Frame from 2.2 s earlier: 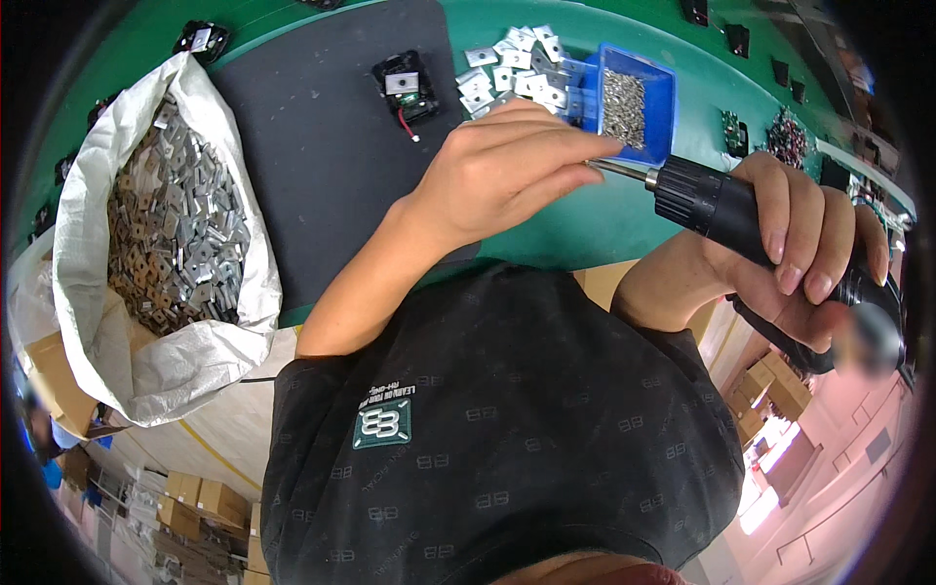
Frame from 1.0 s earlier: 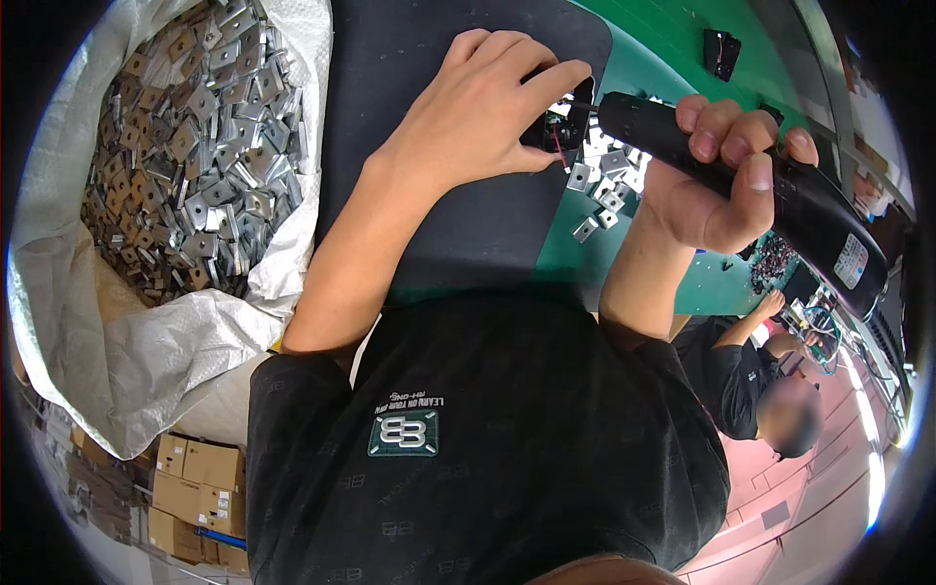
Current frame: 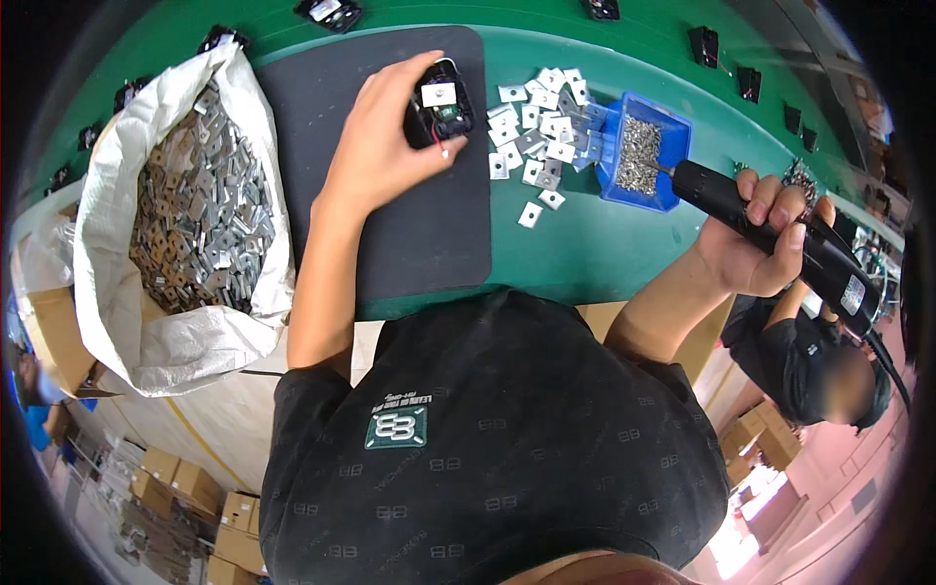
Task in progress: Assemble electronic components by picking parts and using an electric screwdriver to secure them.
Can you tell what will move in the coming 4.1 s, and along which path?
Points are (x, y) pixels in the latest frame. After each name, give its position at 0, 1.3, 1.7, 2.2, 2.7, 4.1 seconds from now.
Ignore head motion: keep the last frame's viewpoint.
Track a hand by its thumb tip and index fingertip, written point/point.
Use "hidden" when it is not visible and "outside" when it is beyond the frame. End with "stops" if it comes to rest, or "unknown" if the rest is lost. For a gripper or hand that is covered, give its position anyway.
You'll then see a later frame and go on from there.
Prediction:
black electric screwdriver: (775, 231) (750, 254) (748, 260) (750, 289) (749, 288) (771, 189)
black plastic housing with circuit board: (439, 105) (585, 193) (594, 198) (589, 219) (592, 226) outside
left hand: (452, 144)/(439, 55) (535, 222)/(614, 137) (543, 224)/(623, 138) (540, 246)/(624, 152) (547, 259)/(624, 163) (494, 131)/(492, 112)
right hand: (795, 242)/(833, 201) (790, 318)/(830, 268) (784, 314)/(824, 265) (737, 353)/(790, 329) (739, 350)/(784, 341) (781, 188)/(802, 157)

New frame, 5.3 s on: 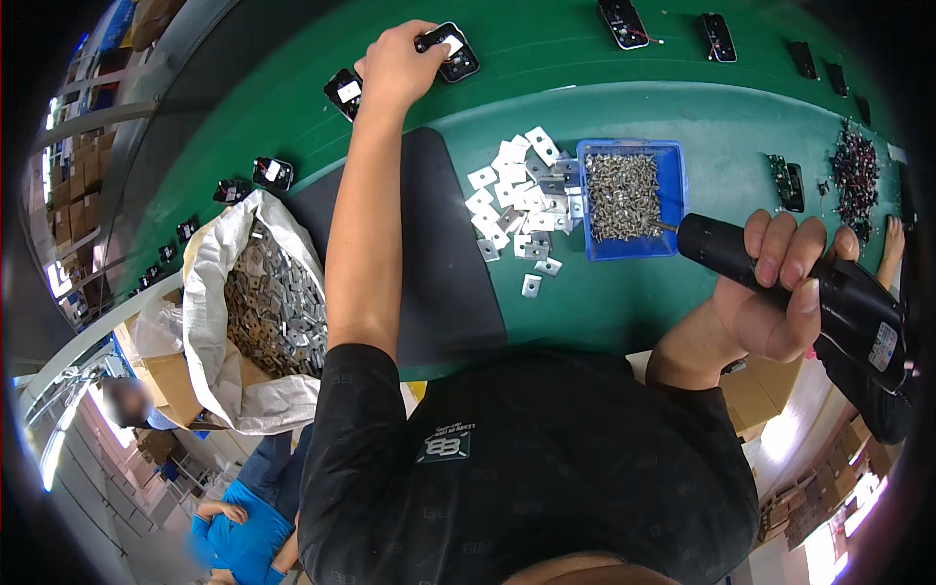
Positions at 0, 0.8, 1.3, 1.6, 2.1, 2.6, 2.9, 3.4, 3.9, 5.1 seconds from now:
black electric screwdriver: (790, 278) (780, 320) (782, 312) (777, 310) (816, 330) (824, 334) (817, 330) (814, 333) (808, 329) (678, 272)
black plastic housing with circuit board: (450, 53) (435, 204) stops
square metal plate with hole: (452, 45) (432, 197) stops
left hand: (443, 49)/(430, 34) (612, 254)/(611, 222) (628, 244)/(621, 228) (625, 247)/(614, 228) (604, 249)/(601, 235) (601, 248)/(617, 233) (596, 251)/(616, 234) (585, 256)/(602, 244) (589, 258)/(599, 244) (471, 242)/(420, 159)
right hand: (807, 300)/(851, 230) (811, 371)/(865, 309) (806, 356)/(870, 291) (802, 348)/(866, 281) (764, 323)/(817, 250) (773, 331)/(822, 255) (765, 330)/(814, 253) (758, 332)/(807, 254) (753, 330)/(805, 249) (711, 285)/(750, 189)

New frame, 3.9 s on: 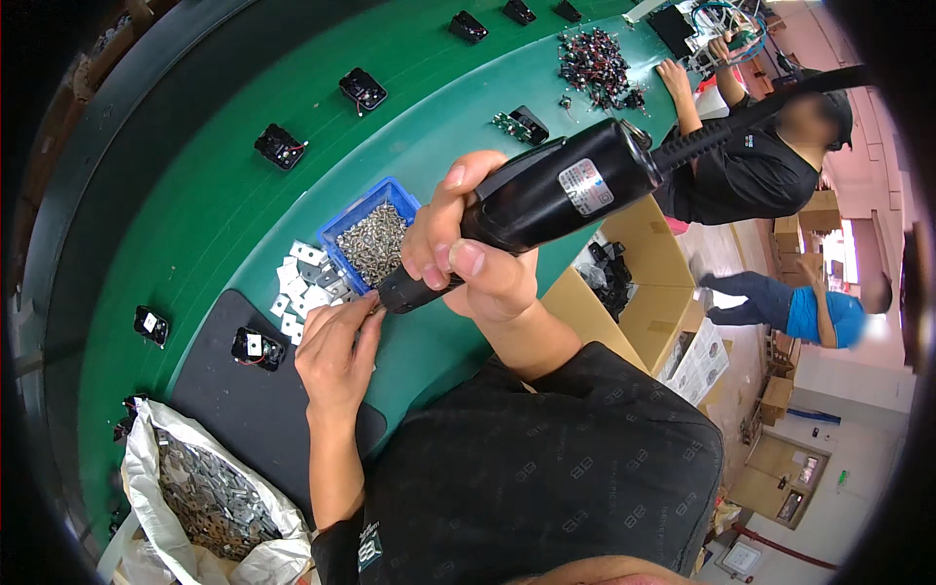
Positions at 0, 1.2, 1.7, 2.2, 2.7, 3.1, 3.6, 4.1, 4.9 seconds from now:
black electric screwdriver: (515, 209) (362, 274) (245, 321) (235, 322) (233, 317) (236, 316) (234, 318) (234, 323) (221, 359)
left hand: (374, 314)/(369, 299) (302, 362)/(226, 321) (294, 346)/(245, 313) stops
right hand: (458, 257)/(454, 165) (379, 262)/(327, 187) (238, 328)/(210, 270) (227, 333)/(205, 277) (228, 325)/(202, 272) (230, 322)/(201, 267) (232, 325)/(201, 273) (229, 329)/(201, 277) (223, 366)/(204, 334)

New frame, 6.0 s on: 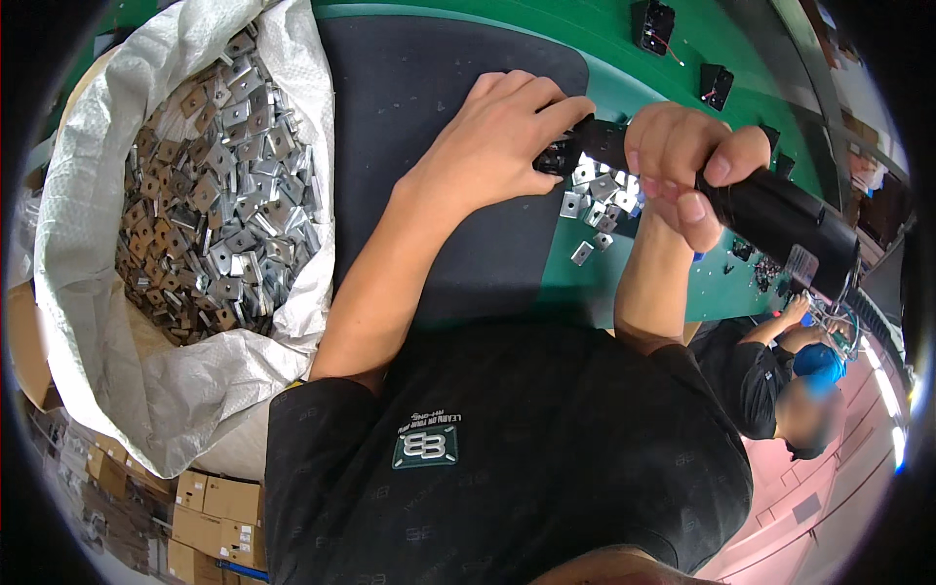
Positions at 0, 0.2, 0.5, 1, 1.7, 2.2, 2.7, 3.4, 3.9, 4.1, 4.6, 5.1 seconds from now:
black electric screwdriver: (724, 190) (714, 194) (783, 228) (768, 249) (746, 203) (756, 224) (762, 232) (783, 251) (780, 241) (776, 239) (772, 230) (773, 239)
black plastic housing with circuit board: (562, 146) (556, 154) (569, 143) (618, 114) (605, 6) stops
black plastic housing with circuit board: (652, 26) (652, 26) (652, 26) (652, 26) (652, 26) (652, 26) (652, 26) (652, 26) outside outside (554, 153) (532, 147)
square metal plate with hole: hidden hidden (570, 132) (622, 104) (605, 0) stops
square metal plate with hole: hidden hidden hidden hidden hidden hidden (584, 156) outside outside outside hidden hidden
left hand: (548, 170)/(583, 108) (548, 172)/(580, 110) (557, 162)/(590, 90) (553, 127)/(580, 50) (589, 155)/(604, 117) (573, 181)/(578, 164) (576, 180)/(570, 170) outside outside outside (515, 123)/(515, 97) (516, 132)/(518, 98)
right hand: (679, 211)/(719, 165) (679, 212)/(722, 156) (795, 271)/(861, 205) (772, 235)/(786, 220) (740, 188)/(755, 172) (761, 209)/(774, 188) (774, 219)/(781, 198) (788, 242)/(795, 219) (781, 234)/(786, 208) (777, 231)/(782, 208) (772, 220)/(775, 197) (773, 226)/(779, 208)

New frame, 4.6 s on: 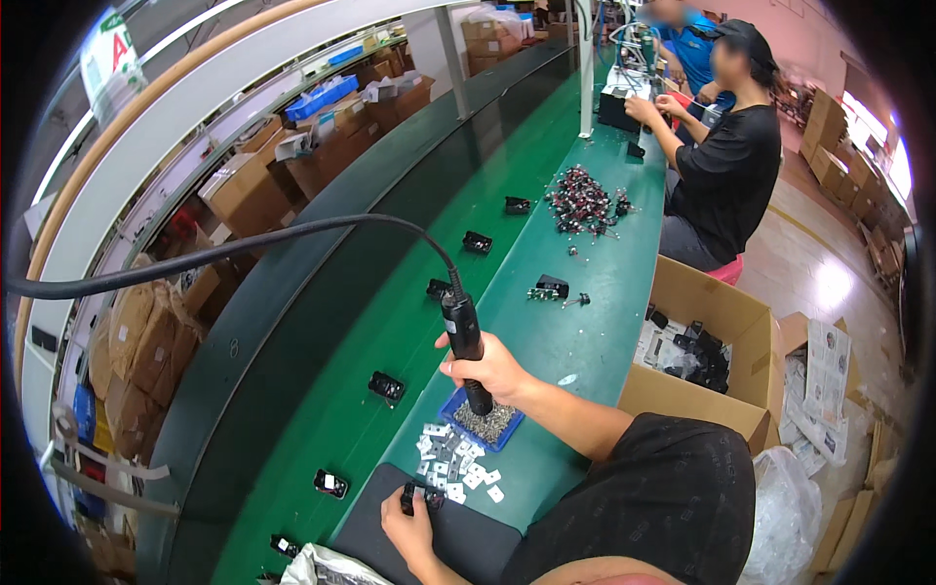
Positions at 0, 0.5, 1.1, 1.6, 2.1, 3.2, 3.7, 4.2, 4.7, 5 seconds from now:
black electric screwdriver: (467, 348) (472, 348) (477, 340) (470, 340) (477, 335) (448, 416) (466, 448) (430, 430) (416, 453) (409, 452)
left hand: (417, 498)/(404, 493) (424, 498)/(407, 489) (484, 435)/(462, 422) (482, 430)/(473, 430) (468, 434)/(463, 431) (447, 499)/(444, 489) (462, 509)/(458, 501) (453, 519)/(383, 501) (454, 506)/(407, 490) (450, 504)/(403, 488)
right hand: (445, 370)/(441, 349) (449, 369)/(445, 347) (455, 361)/(446, 339) (450, 360)/(441, 339) (455, 357)/(445, 333) (435, 402)/(405, 379) (472, 435)/(436, 408) (427, 424)/(395, 394) (400, 459)/(386, 430) (395, 460)/(382, 432)

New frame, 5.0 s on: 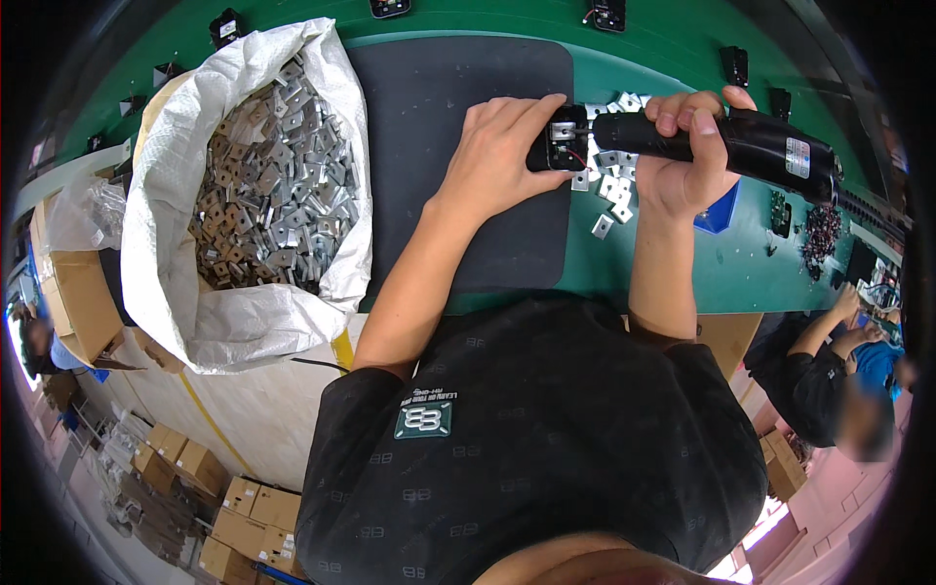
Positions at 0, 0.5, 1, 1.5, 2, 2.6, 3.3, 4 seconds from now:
black electric screwdriver: (720, 143) (709, 142) (705, 133) (834, 224) (790, 171) (796, 186) (802, 193) (809, 214)
black plastic housing with circuit board: (562, 139) (565, 142) (566, 139) (556, 51) outside outside hidden hidden
black plastic housing with circuit board: (607, 13) (607, 13) (607, 13) (607, 13) (607, 13) (607, 13) (607, 13) (542, 5)
square metal plate with hole: (563, 132) (565, 133) (567, 130) (556, 41) outside outside hidden hidden
square metal plate with hole: hidden hidden hidden (579, 181) (579, 181) (580, 196) outside (553, 3)
left hand: (562, 173)/(563, 100) (568, 174)/(567, 103) (570, 170)/(570, 103) (548, 80)/(546, 18) (557, 102)/(559, 61) (569, 206)/(582, 188) outside outside
right hand: (699, 119)/(728, 91) (679, 122)/(715, 94) (655, 114)/(692, 91) (836, 214)/(862, 162) (782, 148)/(796, 133) (799, 164)/(812, 149) (803, 170)/(814, 155) (810, 189)/(821, 170)

